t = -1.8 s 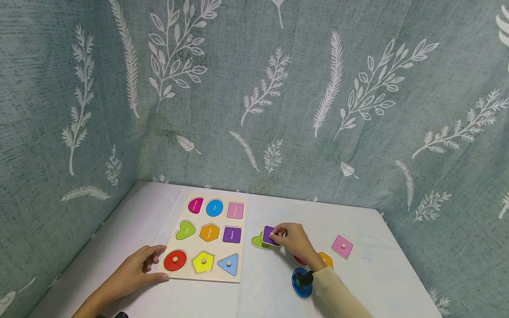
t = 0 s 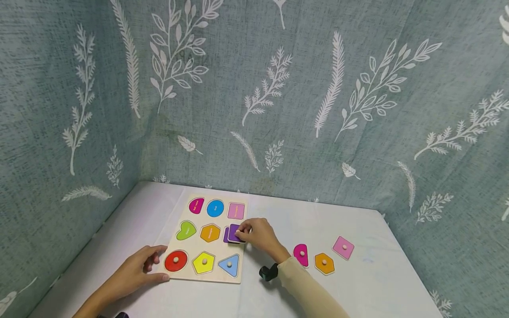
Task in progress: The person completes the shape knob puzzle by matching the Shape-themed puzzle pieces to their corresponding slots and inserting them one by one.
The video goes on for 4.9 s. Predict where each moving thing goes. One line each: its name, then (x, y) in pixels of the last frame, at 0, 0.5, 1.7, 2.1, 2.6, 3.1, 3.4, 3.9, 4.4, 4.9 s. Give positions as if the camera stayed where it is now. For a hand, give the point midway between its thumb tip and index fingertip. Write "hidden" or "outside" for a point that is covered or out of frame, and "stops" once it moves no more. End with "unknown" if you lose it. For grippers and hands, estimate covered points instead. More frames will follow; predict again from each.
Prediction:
right hand: (231, 233) (227, 234) (239, 233) (263, 236) (290, 246) (306, 256) (309, 259) (316, 262) (316, 261) (310, 254)

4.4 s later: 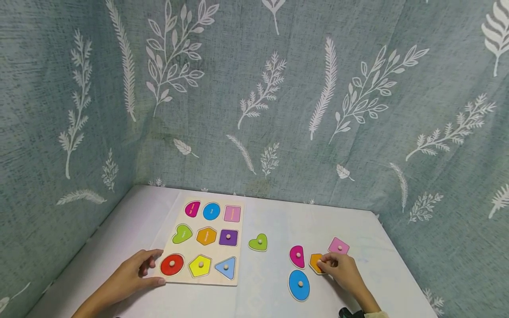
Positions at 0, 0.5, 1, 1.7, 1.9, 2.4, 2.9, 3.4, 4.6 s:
orange hexagon puzzle piece: (319, 263) (313, 258) (303, 254) (291, 249) (287, 248) (277, 245) (265, 243) (253, 243) (222, 238)
right hand: (312, 262) (306, 255) (296, 252) (285, 246) (281, 246) (272, 243) (259, 243) (247, 242) (216, 237)

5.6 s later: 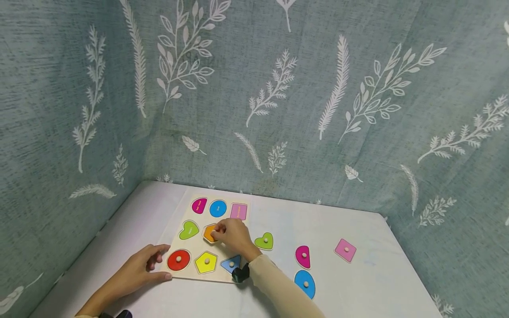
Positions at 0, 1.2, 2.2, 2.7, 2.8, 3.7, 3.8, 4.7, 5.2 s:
green heart puzzle piece: (265, 241) (265, 241) (265, 241) (265, 242) (265, 241) (265, 239) (265, 238) (248, 232) (230, 230)
right hand: (208, 232) (210, 231) (264, 236) (261, 239) (260, 240) (261, 238) (260, 237) (243, 232) (225, 229)

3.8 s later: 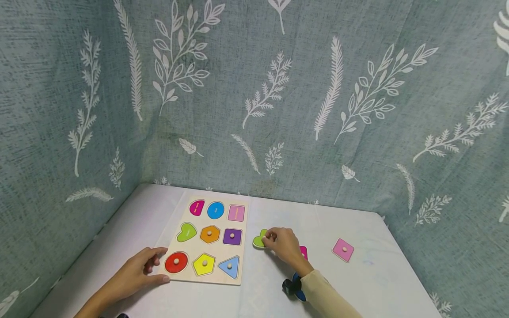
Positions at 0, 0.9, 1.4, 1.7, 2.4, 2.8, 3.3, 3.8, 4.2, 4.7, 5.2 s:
green heart puzzle piece: (262, 238) (245, 233) (227, 231) (218, 231) (199, 229) (194, 231) (187, 231) stops
right hand: (258, 238) (240, 233) (222, 231) (213, 230) (194, 228) (190, 230) (183, 231) (180, 230) (180, 229) (203, 225) (236, 224)

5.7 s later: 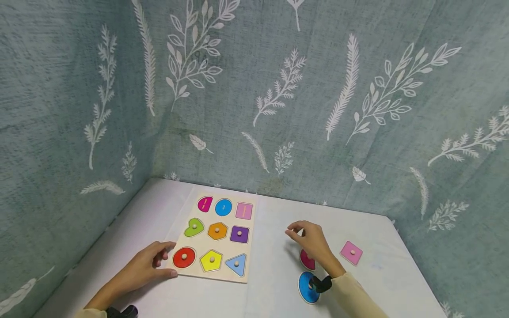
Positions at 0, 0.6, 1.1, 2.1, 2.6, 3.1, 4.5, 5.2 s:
pink square puzzle piece: (352, 253) (352, 253) (352, 253) (352, 254) (351, 250) (343, 245) (322, 236) (307, 233)
right hand: (280, 230) (318, 240) (339, 249) (346, 253) (346, 250) (338, 246) (316, 236) (301, 233)

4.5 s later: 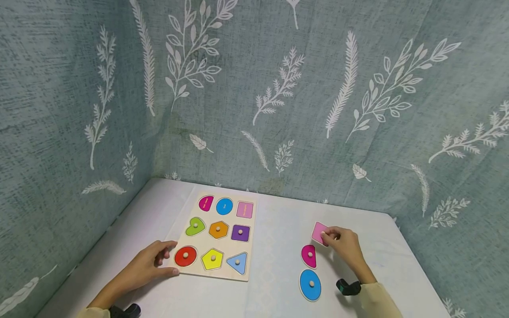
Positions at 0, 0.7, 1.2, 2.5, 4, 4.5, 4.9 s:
pink square puzzle piece: (322, 234) (308, 231) (298, 228) (266, 220) (246, 211) stops
right hand: (316, 234) (302, 231) (292, 228) (261, 220) (241, 212) stops

